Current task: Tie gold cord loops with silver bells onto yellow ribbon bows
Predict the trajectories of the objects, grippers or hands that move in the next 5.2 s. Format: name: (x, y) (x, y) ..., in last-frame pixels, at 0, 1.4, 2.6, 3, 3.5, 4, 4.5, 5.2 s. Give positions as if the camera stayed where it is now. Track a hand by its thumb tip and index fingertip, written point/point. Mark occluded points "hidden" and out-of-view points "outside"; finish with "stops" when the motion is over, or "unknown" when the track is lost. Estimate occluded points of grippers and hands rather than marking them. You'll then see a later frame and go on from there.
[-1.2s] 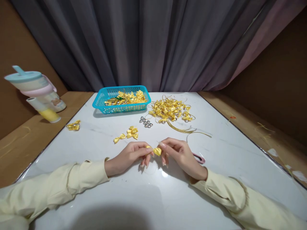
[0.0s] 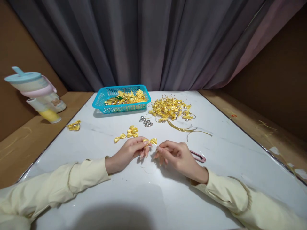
right hand: (157, 149)/(157, 156) (155, 150)/(156, 159) (156, 150)/(156, 159) (156, 151)/(156, 159) (156, 150)/(156, 159) (154, 151)/(154, 161) stops

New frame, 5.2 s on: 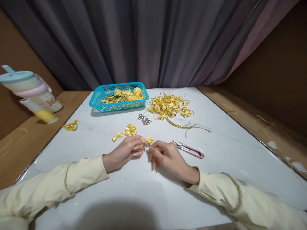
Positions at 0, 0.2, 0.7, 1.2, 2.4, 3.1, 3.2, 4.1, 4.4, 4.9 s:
left hand: (148, 141)/(144, 146) (148, 142)/(144, 146) (147, 143)/(144, 146) (149, 138)/(144, 147) (147, 142)/(141, 148) (146, 142)/(143, 148) (147, 142)/(144, 149) (148, 141)/(148, 151) stops
right hand: (149, 148)/(150, 159) (149, 147)/(150, 158) (149, 147)/(150, 158) (151, 144)/(152, 154) (150, 147)/(152, 158) (150, 147)/(152, 158) (150, 147)/(152, 158) (154, 150)/(149, 145) (153, 149)/(153, 150) (152, 151)/(155, 157)

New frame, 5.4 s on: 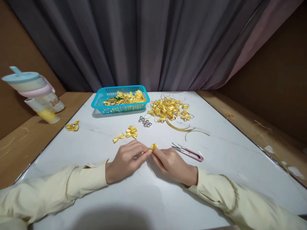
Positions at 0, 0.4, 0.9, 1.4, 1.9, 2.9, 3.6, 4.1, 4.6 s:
yellow ribbon bow with gold cord and bell: (152, 148) (151, 147) (150, 144) (151, 145) (152, 146) (152, 157) (153, 159) (153, 157) (154, 155)
left hand: (149, 153)/(150, 155) (148, 152)/(150, 154) (149, 145)/(149, 150) (151, 145)/(151, 150) (151, 149)/(152, 155) (153, 158)/(154, 161) (155, 158)/(149, 165) (153, 155)/(150, 160) (153, 155)/(147, 163)
right hand: (153, 155)/(154, 161) (151, 152)/(151, 158) (151, 151)/(153, 155) (152, 153)/(151, 155) (151, 156)/(150, 158) (150, 150)/(153, 143) (151, 146)/(158, 137) (148, 151)/(158, 161) (149, 147)/(160, 156)

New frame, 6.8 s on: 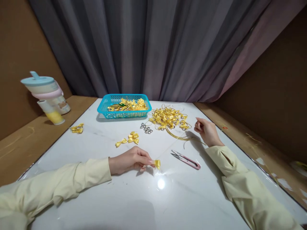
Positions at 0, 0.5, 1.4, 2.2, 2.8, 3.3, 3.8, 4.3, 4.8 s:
yellow ribbon bow with gold cord and bell: (155, 164) (153, 161) (154, 162) (151, 153) (150, 154) (149, 157) (149, 160) stops
sewing needle with thread: (196, 123) (189, 124) (186, 126) hidden hidden hidden hidden hidden hidden
left hand: (156, 164)/(153, 168) (154, 160)/(150, 168) (155, 159)/(148, 167) (151, 151)/(150, 160) (150, 150)/(150, 160) (149, 149)/(145, 162) (149, 152)/(144, 164) stops
right hand: (196, 117)/(203, 126) (189, 120)/(191, 128) (184, 125)/(190, 131) (161, 153)/(156, 152) (158, 155)/(154, 156) (151, 154)/(152, 162) (157, 160)/(151, 160) (156, 161)/(153, 161) (156, 158)/(152, 158)

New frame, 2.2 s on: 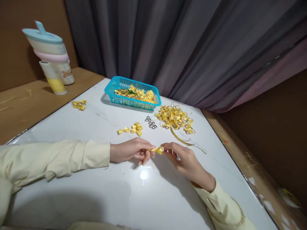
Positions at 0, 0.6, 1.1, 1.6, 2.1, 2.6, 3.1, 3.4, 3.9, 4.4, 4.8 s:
yellow ribbon bow with gold cord and bell: (157, 150) (155, 150) (155, 153) (153, 156) (154, 157) (154, 156) (154, 157) stops
left hand: (157, 147)/(154, 156) (156, 146)/(153, 157) (156, 145)/(148, 158) (155, 148)/(146, 159) (154, 149)/(147, 159) (154, 148)/(148, 159) (154, 148)/(147, 159) (154, 149)/(146, 158) (153, 151)/(145, 160) stops
right hand: (167, 152)/(162, 150) (163, 154)/(158, 154) (158, 151)/(156, 159) (162, 158)/(154, 156) (160, 159)/(156, 158) (161, 156)/(157, 155) (162, 153)/(160, 153) (165, 151)/(162, 151) (169, 151)/(165, 152) (162, 157)/(157, 156) (162, 158)/(155, 158)

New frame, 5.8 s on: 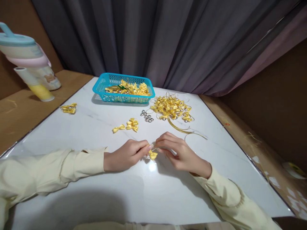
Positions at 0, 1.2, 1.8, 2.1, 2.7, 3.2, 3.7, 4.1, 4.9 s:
yellow ribbon bow with gold cord and bell: (152, 154) (147, 144) (146, 139) (146, 141) (147, 143) (146, 142) (147, 144) (149, 146) (147, 143)
left hand: (150, 147)/(142, 156) (151, 137)/(147, 141) (151, 137)/(150, 143) (152, 139)/(146, 145) (154, 141)/(149, 147) (153, 138)/(149, 146) (152, 140)/(152, 147) (153, 144)/(155, 141) (152, 138)/(151, 140)
right hand: (161, 149)/(153, 150) (154, 140)/(150, 142) (157, 140)/(153, 141) (163, 141)/(155, 140) (157, 144)/(150, 145) (159, 146)/(155, 149) (167, 145)/(164, 150) (166, 143)/(162, 149) (167, 151)/(169, 157)

